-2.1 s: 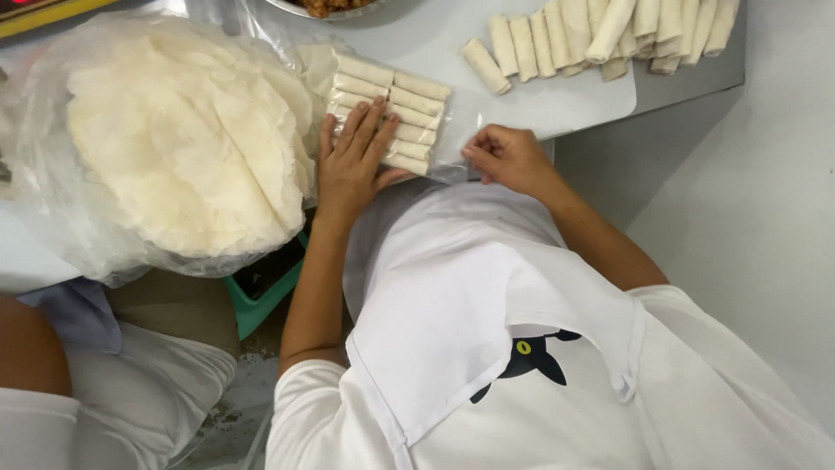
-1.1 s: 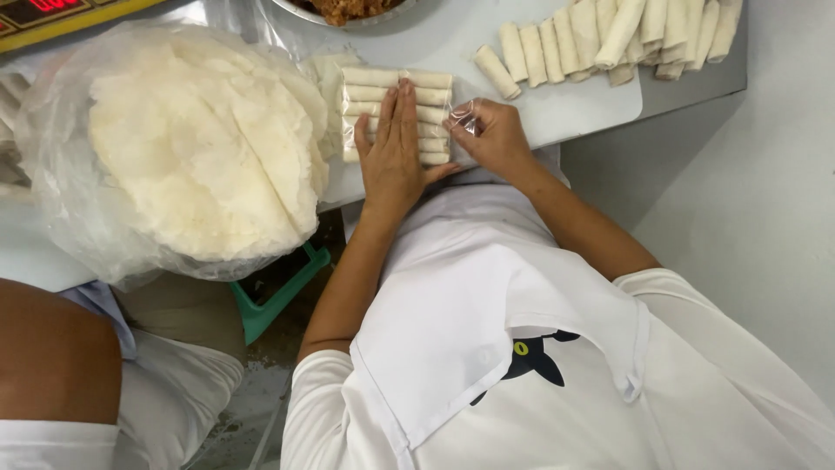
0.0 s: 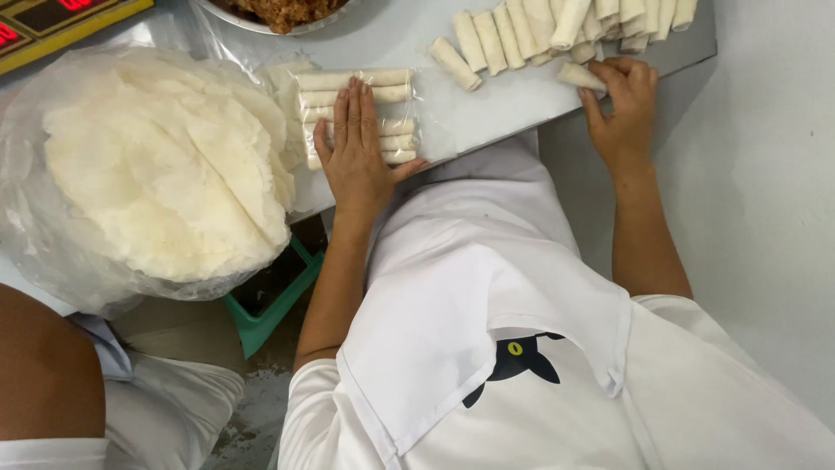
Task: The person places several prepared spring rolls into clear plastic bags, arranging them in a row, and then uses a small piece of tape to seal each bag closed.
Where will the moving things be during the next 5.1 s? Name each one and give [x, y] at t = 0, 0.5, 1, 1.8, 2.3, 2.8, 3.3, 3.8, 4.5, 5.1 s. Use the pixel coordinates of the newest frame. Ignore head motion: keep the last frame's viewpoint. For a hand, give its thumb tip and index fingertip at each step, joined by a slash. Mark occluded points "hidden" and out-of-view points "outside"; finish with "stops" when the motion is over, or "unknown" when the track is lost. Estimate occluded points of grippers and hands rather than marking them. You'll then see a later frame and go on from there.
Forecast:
spring roll: [685, 12] outside [467, 119] [397, 114] [380, 113] [388, 112] [416, 99] [512, 67] [681, 11] [681, 11]
spring roll: hidden hidden hidden hidden hidden hidden hidden hidden [630, 29] [446, 111]
left hand: [430, 158]/[365, 91] [431, 157]/[368, 90] [432, 159]/[367, 92] [428, 166]/[400, 98] [400, 173]/[342, 100] [425, 167]/[381, 102] [435, 167]/[382, 85] stops
right hand: [582, 84]/[591, 62] outside [466, 132]/[464, 101] [422, 118]/[421, 106] [412, 116]/[412, 112] [406, 98]/[411, 92] [442, 103]/[446, 107] [689, 15]/[687, 27] [640, 28]/[626, 1] [444, 118]/[438, 95]

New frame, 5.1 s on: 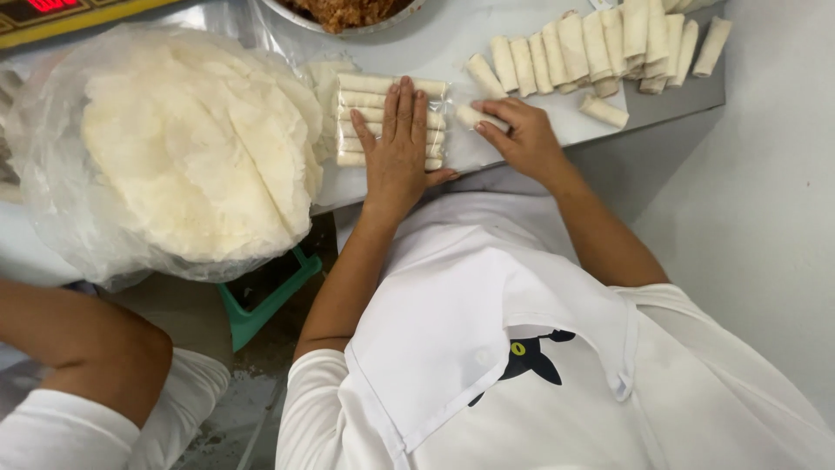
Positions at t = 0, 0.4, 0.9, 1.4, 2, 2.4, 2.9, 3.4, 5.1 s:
clear plastic bag packed with spring rolls: [391, 121] [391, 123] [392, 121] [392, 121] [393, 123] [388, 120] [293, 72] hidden [618, 134]
spring roll: [480, 119] [457, 113] [455, 112] [443, 101] [429, 104] [415, 102] hidden hidden hidden
torn scrap of pastry wrapper: [326, 78] [326, 78] [326, 78] [326, 78] [326, 78] [326, 78] [366, 167] hidden [232, 31]
left hand: [455, 173]/[421, 90] [454, 174]/[422, 91] [454, 178]/[450, 98] [457, 176]/[455, 99] [454, 182]/[431, 94] [450, 186]/[439, 119] [154, 13]/[194, 35] unknown
right hand: [477, 126]/[474, 103] [468, 126]/[453, 103] [463, 122]/[452, 100] [475, 116]/[474, 91] [470, 130]/[455, 107] [477, 128]/[459, 106] [525, 137]/[511, 116] [470, 194]/[451, 183] [613, 145]/[619, 116]

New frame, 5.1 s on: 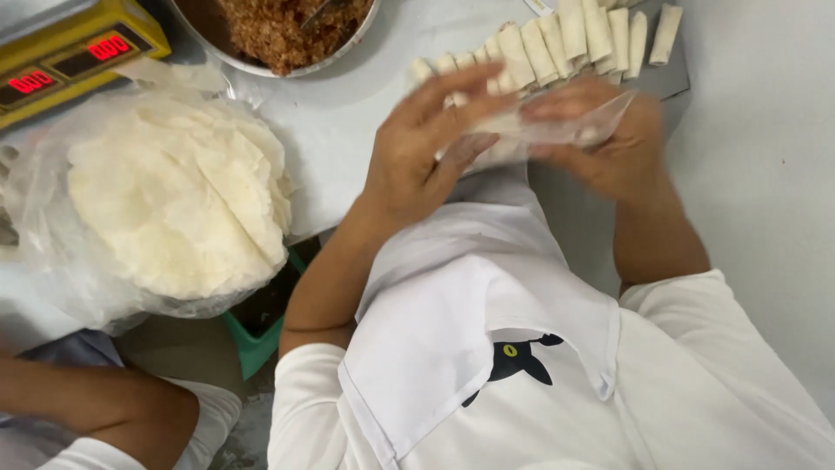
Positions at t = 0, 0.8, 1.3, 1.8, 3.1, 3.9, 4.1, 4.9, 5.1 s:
clear plastic bag: hidden hidden hidden hidden [181, 109] [436, 124] [393, 153] [378, 161] [337, 172]
clear plastic bag: hidden hidden hidden hidden hidden [183, 144] [135, 157] [116, 174] [116, 174]
left hand: [483, 131]/[498, 99] [300, 200]/[302, 180] [209, 222]/[200, 208] [211, 84]/[181, 83] [135, 67]/[147, 93] [203, 174]/[197, 172] [160, 180]/[105, 167] [354, 162]/[366, 145] [422, 112]/[440, 93]

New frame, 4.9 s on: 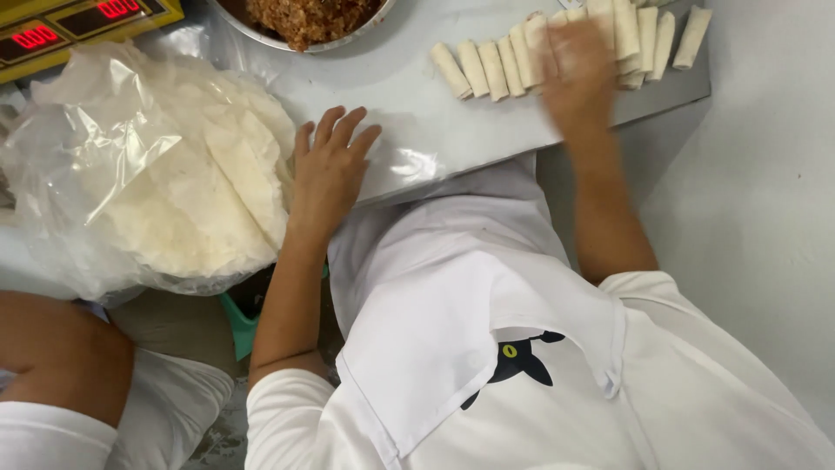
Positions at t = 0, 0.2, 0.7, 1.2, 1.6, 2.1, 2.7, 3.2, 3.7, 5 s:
spring roll: [691, 37] [691, 37] [691, 37] [691, 37] [691, 37] [691, 37] [691, 37] [691, 37] [691, 37] [490, 107]
clear plastic bag: [385, 146] [340, 156] stops
spring roll: [450, 70] [445, 63] [459, 83] [444, 102] [441, 107] [432, 136] [441, 136] [362, 140] [385, 145] [438, 133]
spring roll: [596, 11] [597, 9] [485, 79] [463, 97] [458, 99] [449, 125] [458, 127] [370, 126] [394, 132] [453, 126]
spring roll: hidden hidden [616, 27] [616, 27] [616, 27] [613, 20] [481, 116] [382, 111] [408, 119] [472, 116]
left hand: [358, 147]/[372, 130] [431, 99]/[451, 80] [452, 63]/[462, 38] [446, 93]/[442, 59] [449, 100]/[439, 62] [473, 108]/[460, 105] [486, 125]/[491, 85] [393, 108]/[375, 87] [420, 117]/[413, 92] [484, 122]/[484, 93]
right hand: [534, 49]/[538, 38] [583, 9]/outside [489, 80]/[506, 47] [459, 100]/[472, 69] [439, 142]/[464, 75] [610, 23]/[623, 7] [496, 118]/[487, 102] [449, 63]/[470, 42] [492, 54]/[502, 39] [507, 123]/[508, 92]

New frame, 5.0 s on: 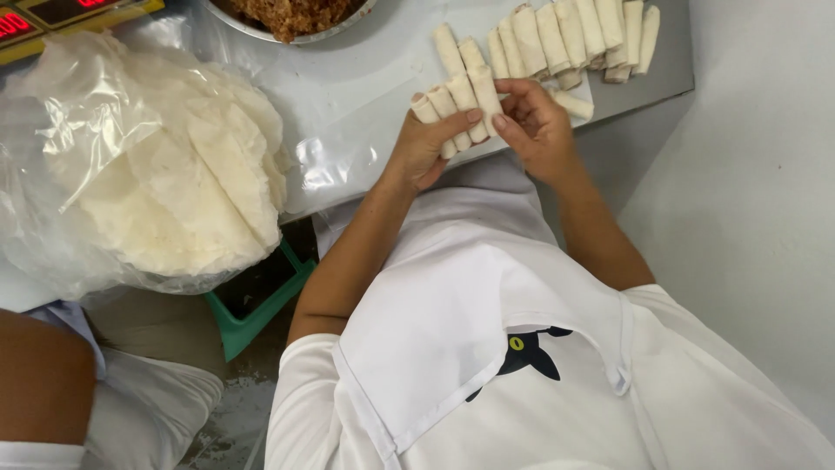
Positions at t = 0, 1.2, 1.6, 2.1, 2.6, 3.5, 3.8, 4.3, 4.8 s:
spring roll: [485, 99] [481, 106] [464, 119] [475, 114] [484, 117] [505, 121] [505, 112] [478, 149] hidden
clear plastic bag: [347, 144] [347, 144] [347, 144] [347, 144] [368, 150] [404, 131] [371, 133] [368, 139] [369, 117]
spring roll: [433, 125] [446, 127] [431, 135] [443, 138] [458, 138] [492, 156] [484, 143] [452, 166] hidden
spring roll: [449, 117] [463, 118] [449, 128] [460, 124] [470, 127] [497, 141] [495, 131] [462, 158] hidden
spring roll: [647, 39] [502, 102] [486, 106] [491, 95] [498, 102] [512, 109] [515, 99] [489, 142] [454, 130]
left hand: [479, 114]/[479, 86] [494, 117]/[491, 102] [478, 124]/[481, 105] [433, 136]/[426, 85] [413, 143]/[415, 140] [410, 174]/[418, 182] [442, 164]/[425, 147] [413, 159]/[411, 156] [435, 159]/[436, 149]
right hand: [502, 116]/[503, 85] [509, 111]/[515, 79] [492, 112]/[495, 75] [462, 149]/[503, 66] [471, 153]/[507, 83] [505, 161]/[509, 89] [503, 152]/[516, 85] [459, 179]/[496, 123] [442, 183]/[449, 121]

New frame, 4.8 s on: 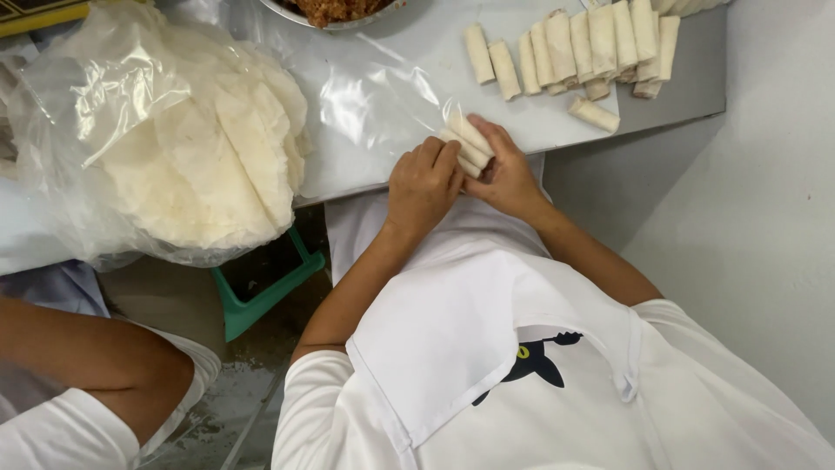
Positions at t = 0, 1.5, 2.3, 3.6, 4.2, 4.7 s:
clear plastic bag: [391, 111] [438, 127] [421, 140] [438, 132] [417, 131] [417, 131]
spring roll: hidden [379, 137] hidden hidden [391, 163] [391, 163]
spring roll: hidden [395, 122] hidden hidden [397, 149] [397, 149]
spring roll: [472, 134] [430, 89] hidden hidden hidden hidden
pair of spring rolls: hidden hidden hidden [718, 56] [580, 89] [486, 105]
left hand: [450, 161]/[453, 152] [485, 195]/[489, 202] [450, 193]/[419, 117] [458, 141]/[464, 109] [534, 107]/[540, 61] [474, 91]/[494, 57]
right hand: [455, 186]/[468, 126] [406, 162]/[432, 61] [414, 183]/[402, 90] [709, 50]/[726, 47] [595, 98]/[595, 68] [501, 116]/[519, 80]

